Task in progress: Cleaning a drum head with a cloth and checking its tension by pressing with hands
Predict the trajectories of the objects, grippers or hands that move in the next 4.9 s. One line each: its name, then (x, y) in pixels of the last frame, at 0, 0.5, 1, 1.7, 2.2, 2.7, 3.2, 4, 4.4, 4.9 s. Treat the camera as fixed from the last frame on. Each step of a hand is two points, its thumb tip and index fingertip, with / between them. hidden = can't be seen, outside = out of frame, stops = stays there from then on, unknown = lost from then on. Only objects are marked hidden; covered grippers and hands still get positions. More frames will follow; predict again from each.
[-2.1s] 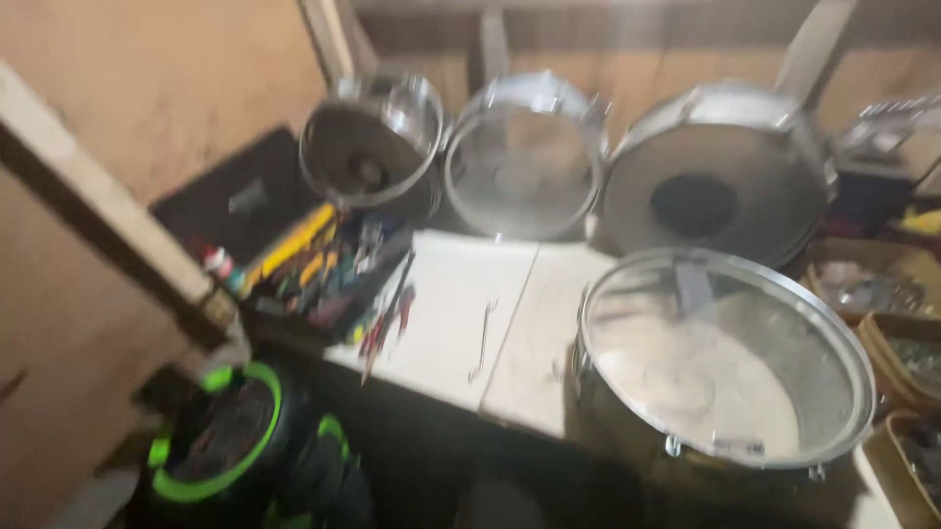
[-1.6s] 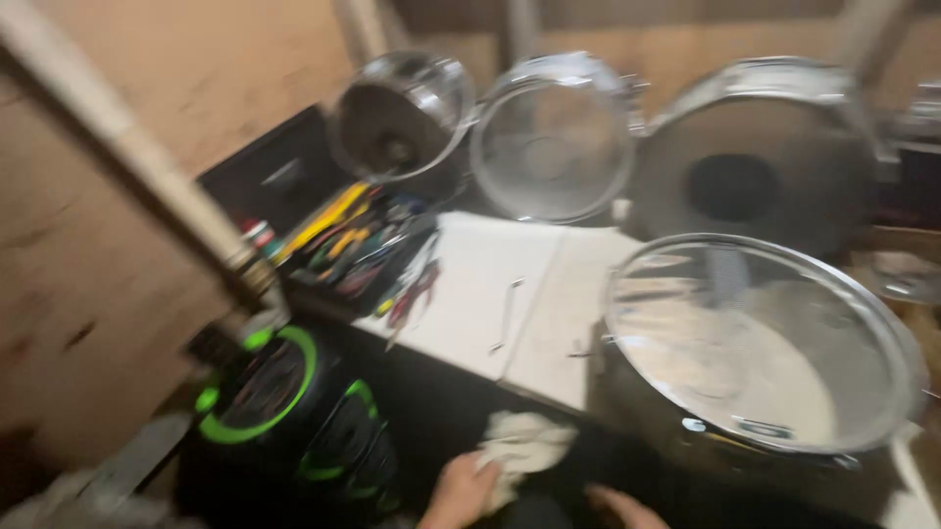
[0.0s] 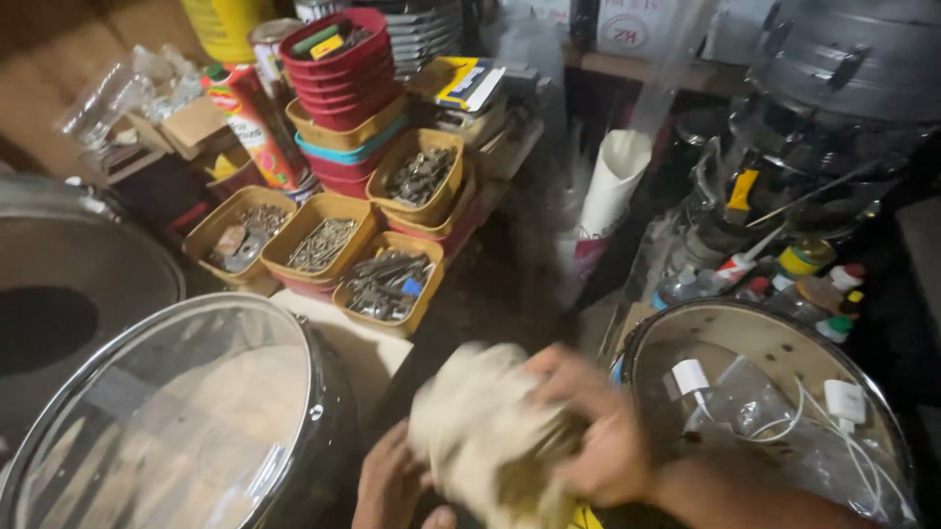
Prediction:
cream cleaning cloth: (493, 436) (792, 257) hidden hidden hidden hidden hidden hidden hidden hidden
chrome drum with clear head: (176, 419) (176, 419) (176, 419) (195, 438) (197, 436) (203, 439) (209, 428) (132, 475) (142, 482) (121, 502)
right hand: (538, 460)/(538, 403) (803, 246)/(833, 229) unknown

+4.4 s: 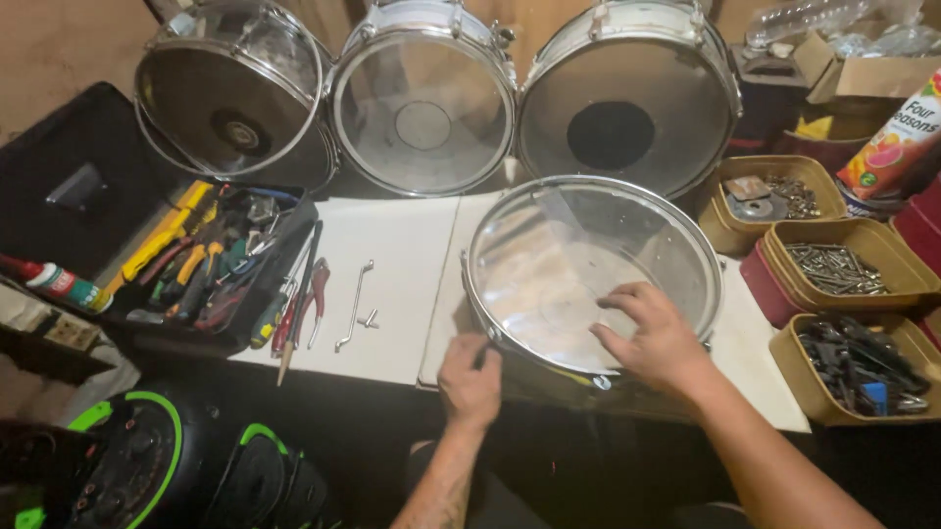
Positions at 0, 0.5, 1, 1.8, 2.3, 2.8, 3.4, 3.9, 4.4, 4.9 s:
chrome drum with clear head: (591, 291) (595, 295) (596, 299) (603, 298) (602, 296) (598, 292) (600, 292) (598, 287) (608, 295) (654, 316)
silver offset wrench: (354, 306) (354, 306) (354, 306) (354, 306) (354, 306) (354, 306) (354, 306) (329, 275) (330, 294) (330, 294)
metal tension rod: hidden hidden hidden hidden hidden hidden (404, 307) (382, 303) (360, 298) (360, 298)
left hand: (489, 348)/(491, 339) (500, 366)/(507, 356) (496, 366)/(503, 352) (507, 366)/(499, 340) (500, 362)/(501, 340) (497, 334)/(490, 329) (408, 316)/(401, 309) (370, 300)/(363, 300) (472, 299)/(468, 282) (542, 371)/(544, 365)
right hand: (597, 325)/(600, 304) (499, 348)/(526, 349) (504, 350)/(509, 349) (508, 355)/(522, 354) (507, 346)/(515, 334) (650, 296)/(654, 292) (647, 306)/(647, 299) (651, 307)/(649, 301) (681, 297)/(683, 294) (543, 354)/(542, 344)

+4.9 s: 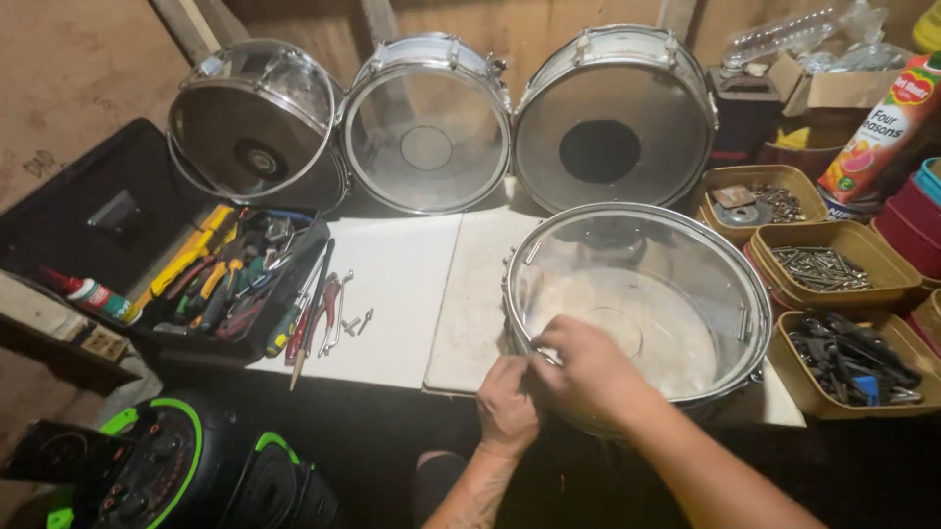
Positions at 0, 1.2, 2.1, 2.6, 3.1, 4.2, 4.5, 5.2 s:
small T-shaped drum key: (350, 325) hidden (553, 334) (589, 349) hidden hidden hidden (592, 357)
left hand: (535, 372)/(538, 367) (347, 322)/(350, 320) (528, 349)/(529, 340) (538, 359)/(548, 341) (539, 363)/(557, 357) (531, 350)/(533, 357) (529, 357)/(536, 361) (553, 378)/(542, 381)
right hand: (536, 357)/(535, 348) (533, 361)/(532, 356) (539, 367)/(538, 364) (541, 366)/(551, 366) (571, 347)/(559, 341) (589, 336)/(574, 327) stops

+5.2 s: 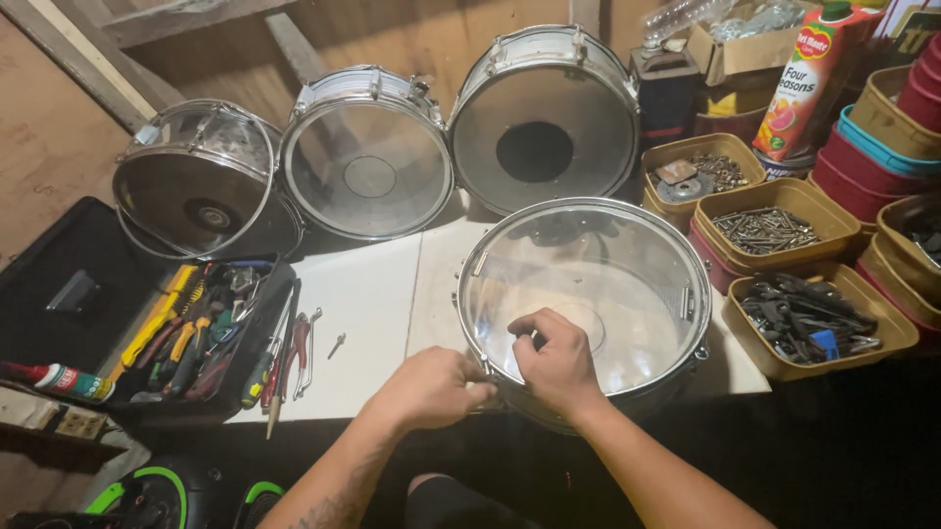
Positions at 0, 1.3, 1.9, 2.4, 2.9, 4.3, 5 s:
left hand: (493, 386)/(488, 389) (498, 373)/(465, 386) (497, 393)/(483, 383) (489, 371)/(468, 375) (488, 384)/(487, 359) (487, 388)/(491, 375) (487, 384)/(489, 377)
right hand: (526, 339)/(510, 333) (529, 341)/(512, 335) (528, 340)/(513, 334) (527, 339)/(510, 334) (523, 342)/(508, 337) (481, 369)/(491, 361) (484, 375)/(486, 365)

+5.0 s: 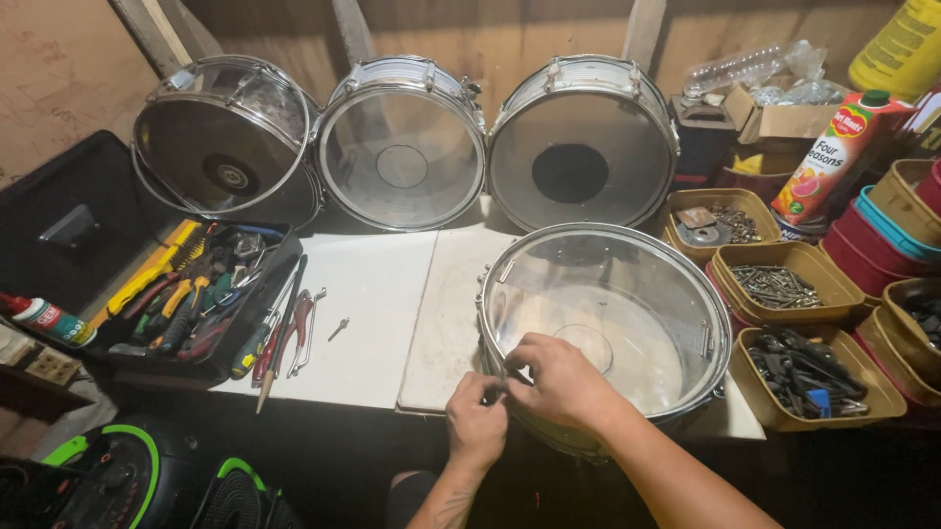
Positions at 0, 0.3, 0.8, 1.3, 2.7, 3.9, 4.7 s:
left hand: (504, 390)/(508, 384) (506, 394)/(509, 384) (509, 393)/(515, 390) (501, 395)/(508, 383) (505, 392)/(513, 385) (379, 355)/(376, 362) (458, 344)/(455, 328)
right hand: (508, 381)/(510, 372) (510, 380)/(512, 374) (503, 379)/(518, 378) (505, 379)/(515, 375) (513, 377)/(516, 376) (509, 412)/(523, 368) (534, 432)/(548, 388)

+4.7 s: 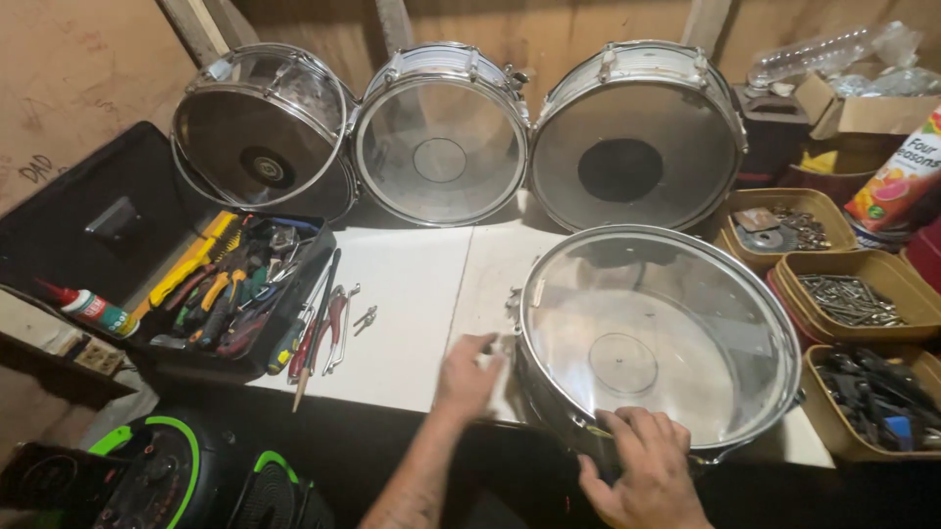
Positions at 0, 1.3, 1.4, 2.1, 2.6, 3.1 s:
left hand: (499, 355)/(494, 338) (582, 414)/(585, 420) (578, 420)/(592, 421) (578, 414)/(579, 410) stops
right hand: (585, 460)/(601, 414) (569, 402)/(590, 402) (568, 402)/(594, 401) (580, 407)/(583, 404) (575, 411)/(582, 399) (578, 404)/(583, 404)

